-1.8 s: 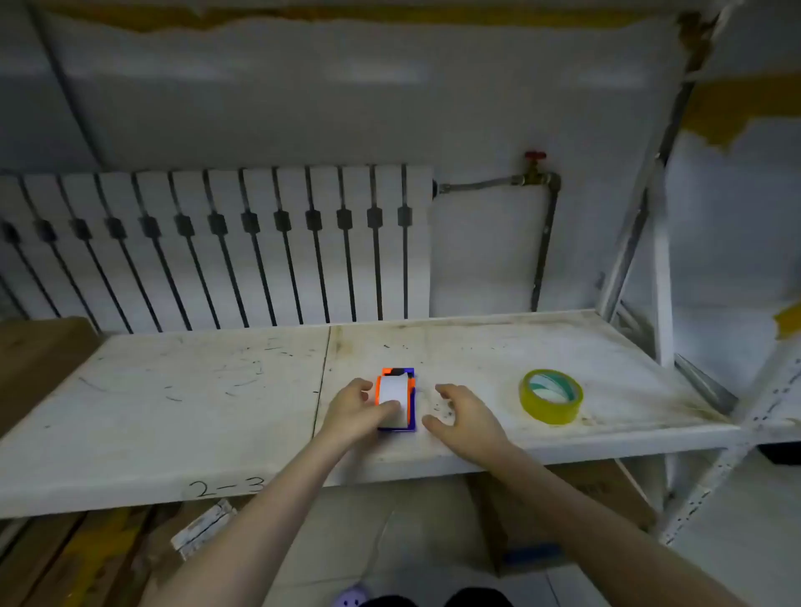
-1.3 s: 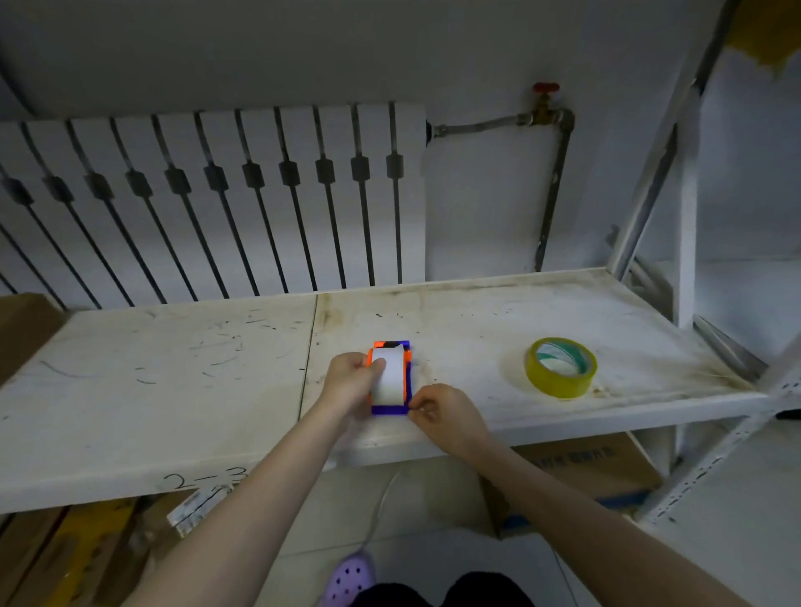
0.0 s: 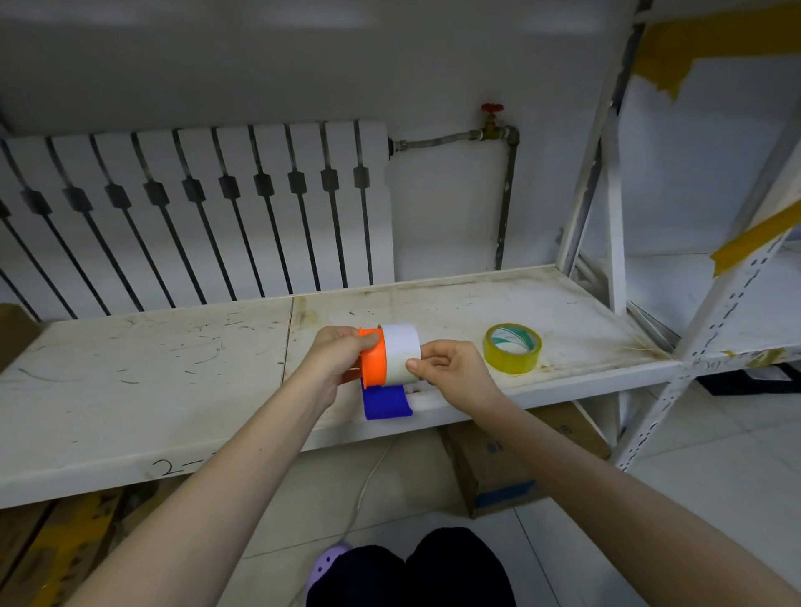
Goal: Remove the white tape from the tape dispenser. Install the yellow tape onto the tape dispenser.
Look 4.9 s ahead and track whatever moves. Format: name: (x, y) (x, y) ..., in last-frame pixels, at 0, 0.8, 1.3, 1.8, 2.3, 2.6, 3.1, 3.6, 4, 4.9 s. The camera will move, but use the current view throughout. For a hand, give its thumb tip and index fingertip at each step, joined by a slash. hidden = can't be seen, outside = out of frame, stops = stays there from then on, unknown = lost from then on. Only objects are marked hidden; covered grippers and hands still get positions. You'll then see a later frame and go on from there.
orange and blue tape dispenser: (380, 373) (370, 362) (379, 363) (383, 371) (389, 387) (389, 387) (389, 387) (389, 387) (375, 375) (387, 359)
white tape roll: (400, 353) (435, 341) (450, 350) stops
yellow tape roll: (512, 347) (512, 347) (512, 344) (514, 355) (456, 319) (435, 332) (423, 346) (415, 355) (433, 355) (406, 354)
left hand: (377, 334)/(369, 335) (366, 342)/(365, 342) (370, 349)/(368, 345) (369, 363)/(368, 362) (369, 344)/(352, 328) (422, 317)/(434, 330) (414, 369)/(418, 354) (379, 347)/(391, 346) (374, 370)/(374, 370) (386, 334)/(393, 340)
right hand: (408, 361)/(409, 354) (454, 354)/(448, 351) (500, 362)/(494, 334) (506, 365)/(509, 372) (469, 328)/(464, 332) (447, 351)/(444, 348) (448, 341)/(430, 344) (423, 366)/(420, 357) (443, 354)/(439, 350) (419, 348)/(413, 334)

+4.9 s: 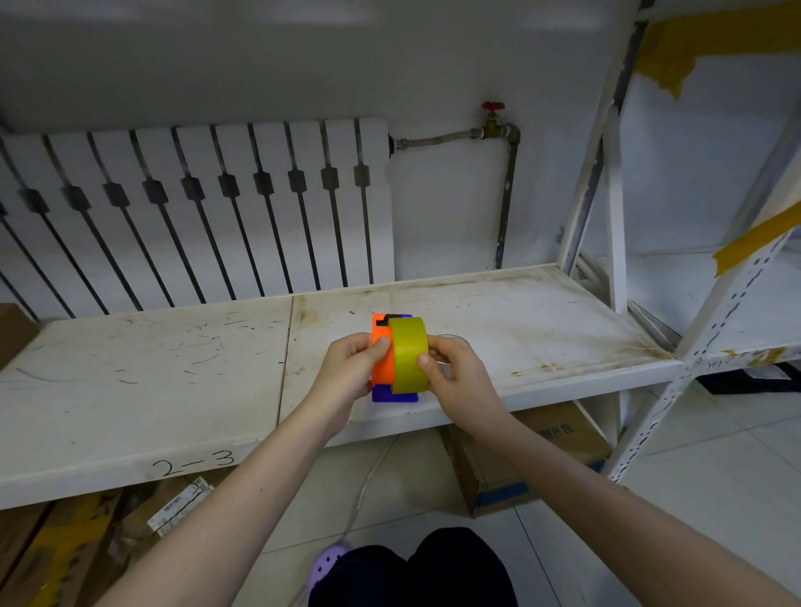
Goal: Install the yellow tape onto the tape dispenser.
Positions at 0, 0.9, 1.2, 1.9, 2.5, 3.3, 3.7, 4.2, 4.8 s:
orange and blue tape dispenser: (389, 359) (387, 367) (406, 363) (397, 374) (396, 368) (394, 398) stops
yellow tape roll: (408, 354) (379, 364) (398, 365) (393, 381) (385, 372) (383, 383) (392, 382) stops
left hand: (388, 334)/(395, 340) (389, 367)/(385, 349) (404, 378)/(406, 356) (405, 394)/(403, 374) (387, 393)/(390, 366) (371, 364)/(371, 368) (375, 381)/(395, 367) (380, 397)/(413, 373) (378, 380)/(395, 371)
right hand: (421, 348)/(415, 334) (434, 365)/(436, 341) (447, 334)/(444, 314) (404, 358)/(395, 328) (413, 354)/(416, 333) (380, 426)/(382, 349) (384, 425)/(399, 341) (399, 396)/(411, 345) (387, 400)/(404, 343)

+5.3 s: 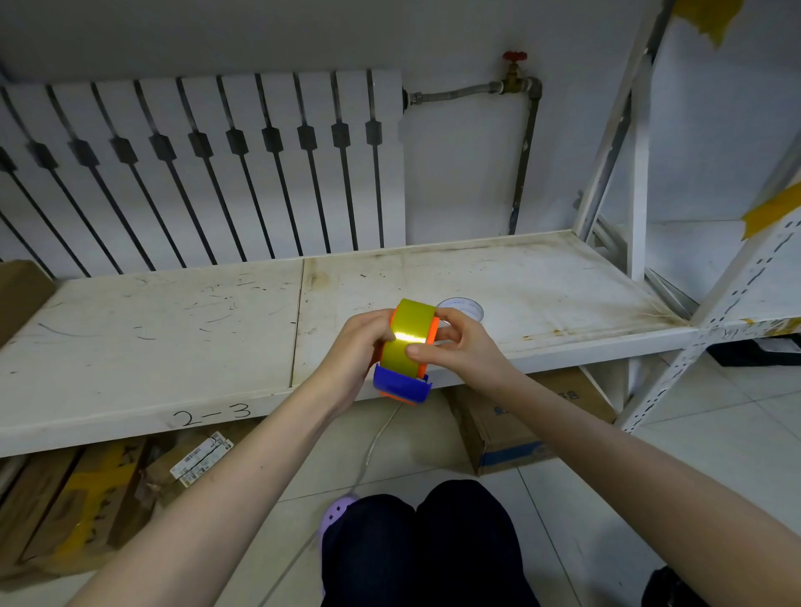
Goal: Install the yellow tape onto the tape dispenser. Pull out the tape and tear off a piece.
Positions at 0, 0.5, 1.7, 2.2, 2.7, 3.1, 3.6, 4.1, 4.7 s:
orange and blue tape dispenser: (407, 355) (405, 355) (399, 354) (394, 351) (394, 322) (388, 317) (389, 319) (400, 331) (400, 335)
yellow tape roll: (408, 339) (406, 342) (402, 337) (395, 330) (392, 304) (385, 308) (384, 309) (399, 319) (399, 326)
left hand: (395, 339)/(416, 332) (390, 344)/(413, 334) (390, 340)/(407, 330) (385, 307)/(394, 317) (378, 290)/(391, 286) (368, 311)/(387, 289) (372, 312)/(383, 290) (391, 319)/(412, 305) (403, 342)/(415, 316)
right hand: (408, 347)/(416, 314) (402, 334)/(408, 323) (405, 343)/(415, 313) (398, 330)/(404, 313) (394, 314)/(408, 278) (394, 321)/(412, 276) (440, 324)/(439, 302) (392, 320)/(392, 304) (402, 301)/(406, 300)

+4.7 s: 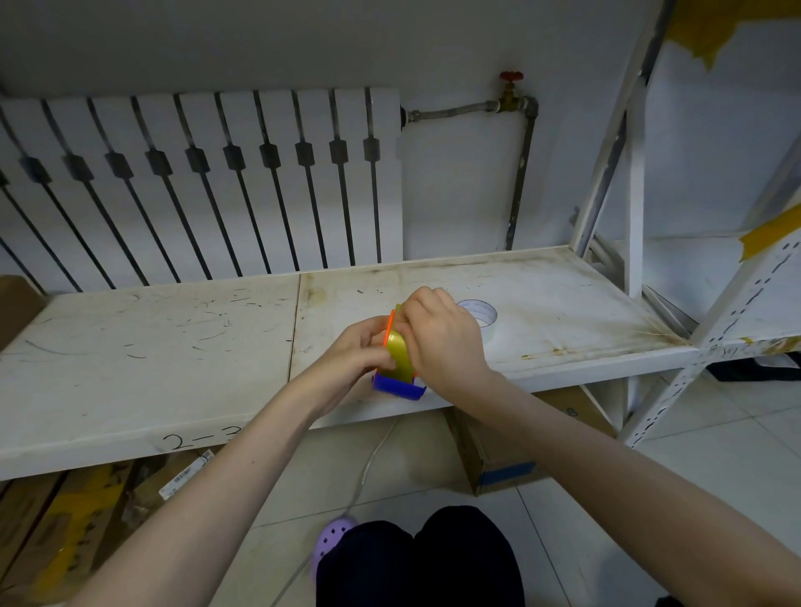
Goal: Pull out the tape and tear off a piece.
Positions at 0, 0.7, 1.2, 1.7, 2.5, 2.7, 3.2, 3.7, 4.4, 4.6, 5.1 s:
orange and blue tape dispenser: (399, 359) (383, 355) (384, 372) (389, 385) (395, 377) (388, 378) (370, 371) (383, 368) (376, 374) (380, 375) (362, 383)
yellow tape roll: (398, 349) (385, 345) (377, 361) (376, 375) (375, 373) (366, 372) (347, 362) (332, 358) (354, 372) (358, 374) (339, 374)
left hand: (402, 367)/(414, 339) (393, 333)/(384, 339) (396, 349)/(370, 333) (385, 377)/(367, 350) (378, 385)/(367, 354) (368, 382)/(356, 349) (333, 372)/(331, 326) (385, 352)/(387, 351) (376, 366)/(358, 341) (382, 368)/(364, 344) (356, 373)/(351, 336)
right hand: (400, 323)/(405, 322) (405, 298)/(399, 305) (391, 288)/(383, 298) (373, 313)/(384, 315) (367, 274)/(374, 274) (428, 274)/(433, 276) (446, 328)/(448, 332) (442, 339)/(444, 345) (430, 283)/(433, 283) (400, 256)/(401, 256) (454, 292)/(457, 294)

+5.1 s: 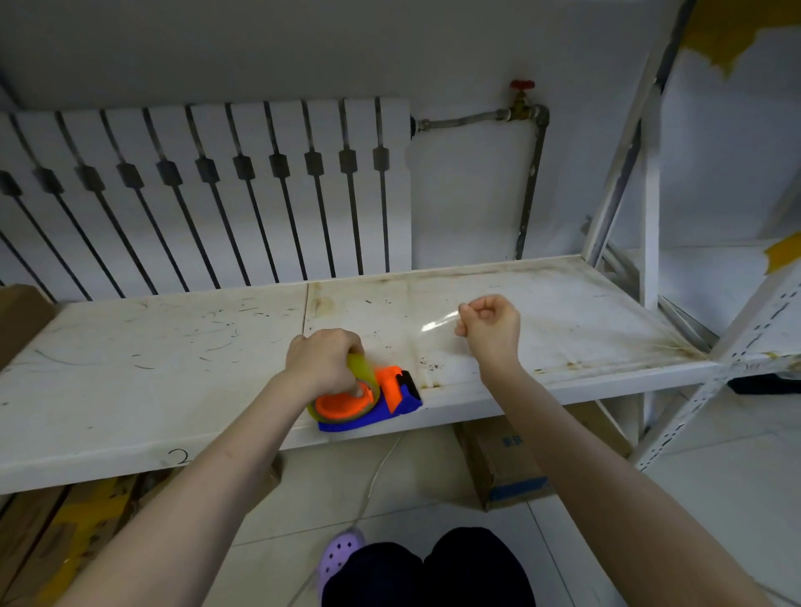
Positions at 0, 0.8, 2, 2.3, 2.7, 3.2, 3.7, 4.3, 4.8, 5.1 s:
orange and blue tape dispenser: (370, 398) (386, 397) (380, 385) (379, 388) (379, 386) (378, 388) (374, 385) (378, 384) stops
yellow tape roll: (347, 389) (328, 381) (323, 358) stops
left hand: (365, 389)/(359, 350) (392, 395)/(401, 383) (385, 384)/(386, 375) (381, 395)/(381, 379) (392, 403)/(377, 384) (390, 400)/(381, 383) (388, 364)/(383, 373) (386, 371)/(384, 364) (385, 372)/(385, 364) (396, 401)/(397, 364)
right hand: (466, 306)/(469, 308) (447, 374)/(462, 369) (444, 370)/(455, 361) (444, 375)/(458, 372) (437, 394)/(456, 390) (443, 389)/(457, 381) (444, 375)/(453, 374) (447, 374)/(445, 362) (448, 377)/(447, 367) (439, 373)/(452, 367)

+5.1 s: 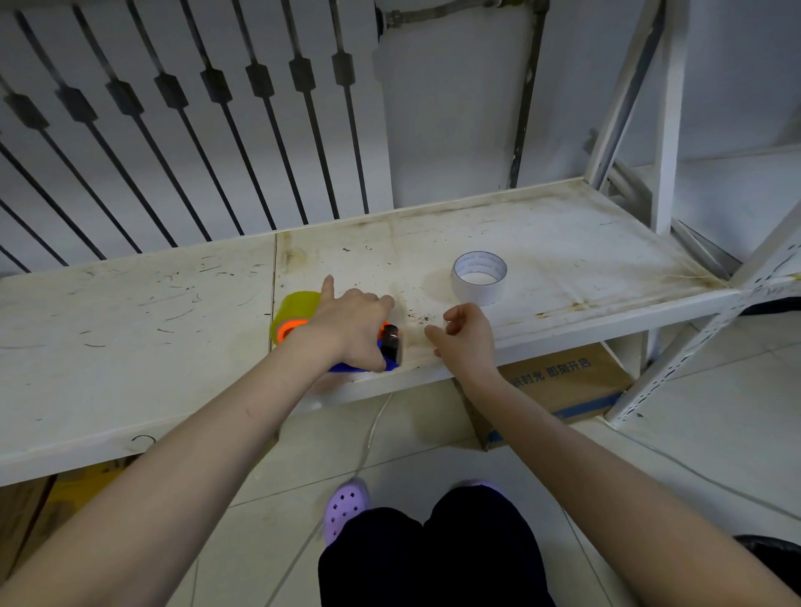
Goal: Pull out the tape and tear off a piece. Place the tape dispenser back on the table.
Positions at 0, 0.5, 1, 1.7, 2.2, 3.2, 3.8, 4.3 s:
orange and blue tape dispenser: (365, 348) (383, 327) (392, 307) (385, 306) (382, 311) (374, 312) (350, 311) (353, 300)
yellow tape roll: (297, 320) (300, 322) (318, 327) (312, 330) (358, 332) (357, 333) (342, 339) (357, 329)
left hand: (382, 363)/(381, 321) (408, 350)/(401, 307) (425, 326)/(404, 279) (424, 321)/(398, 274) (418, 315)/(391, 267) (402, 310)/(375, 260) (366, 287)/(333, 259) (339, 248)/(308, 259)
right hand: (429, 328)/(443, 319) (445, 307)/(465, 293) (435, 247)/(445, 224) (444, 257)/(459, 236) (434, 267)/(448, 257) (401, 291)/(395, 296) (380, 307)/(359, 309) (391, 302)/(418, 259)

